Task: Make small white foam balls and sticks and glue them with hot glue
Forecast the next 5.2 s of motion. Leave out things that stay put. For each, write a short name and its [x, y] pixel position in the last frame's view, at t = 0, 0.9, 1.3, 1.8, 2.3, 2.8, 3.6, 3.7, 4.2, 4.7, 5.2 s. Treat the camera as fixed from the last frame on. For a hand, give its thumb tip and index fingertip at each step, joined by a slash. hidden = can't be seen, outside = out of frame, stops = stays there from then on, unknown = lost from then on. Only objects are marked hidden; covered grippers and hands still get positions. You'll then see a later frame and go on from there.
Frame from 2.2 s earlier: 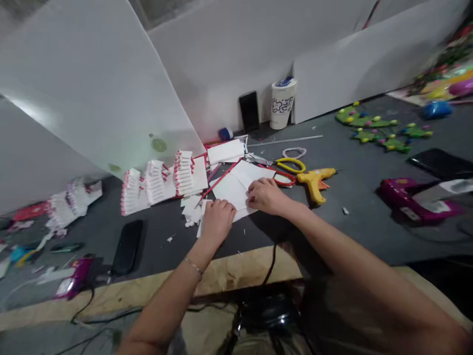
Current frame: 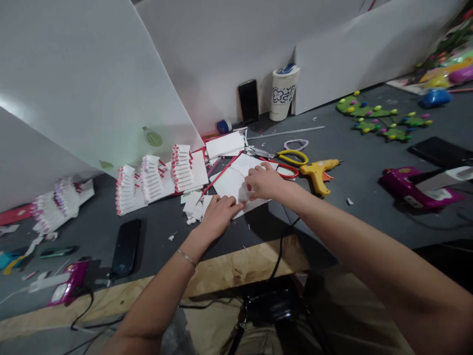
narrow white foam strip: [240, 176] [241, 181] [241, 180] [241, 181] [241, 180] [239, 180] [245, 184] stops
left hand: [233, 210]/[245, 207] [225, 216]/[223, 213] [229, 214]/[228, 216] [227, 212]/[226, 215] [228, 212]/[233, 211] [237, 207]/[238, 208] [244, 204]/[245, 205] [244, 204]/[245, 207] [247, 205]/[248, 206] [247, 203]/[247, 207] [243, 203]/[249, 202]
right hand: [251, 198]/[250, 190] [249, 203]/[249, 206] [248, 203]/[249, 207] [244, 203]/[248, 205] [245, 202]/[247, 203] [244, 202]/[246, 202] [255, 199]/[253, 202] [255, 200]/[255, 203] [257, 199]/[256, 203] [256, 199]/[257, 200] [257, 196]/[255, 196]

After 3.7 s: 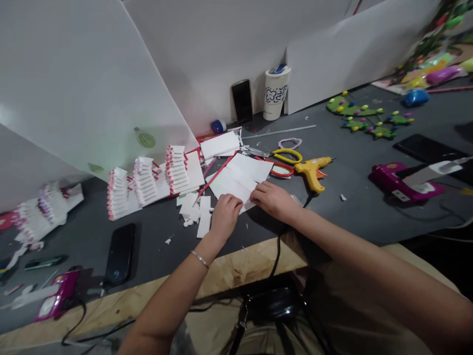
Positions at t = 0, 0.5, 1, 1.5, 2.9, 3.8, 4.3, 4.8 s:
narrow white foam strip: [242, 184] [243, 184] [242, 183] [242, 183] [261, 188] [264, 201] stops
left hand: [242, 204]/[243, 207] [244, 204]/[245, 206] [244, 203]/[244, 206] [241, 203]/[246, 202] [264, 190]/[261, 193] [259, 195]/[265, 197] [260, 195]/[263, 196] [258, 194]/[261, 195]
right hand: [253, 200]/[252, 203] [254, 199]/[253, 202] [253, 199]/[254, 199] [254, 196]/[252, 195] [265, 183]/[262, 189] [260, 194]/[263, 195] [261, 197]/[266, 200] [261, 195]/[264, 194]

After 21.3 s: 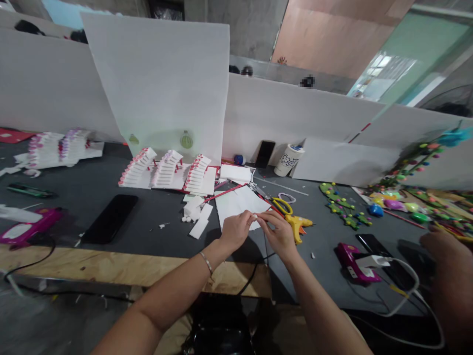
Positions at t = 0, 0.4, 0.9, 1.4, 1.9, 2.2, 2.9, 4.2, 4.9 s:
left hand: [254, 217]/[252, 221] [254, 219]/[254, 224] [255, 220]/[256, 225] [255, 219]/[254, 224] [256, 222]/[255, 223] [256, 219]/[255, 222] [253, 218]/[253, 221] [246, 216]/[248, 218] [255, 224]/[252, 232]

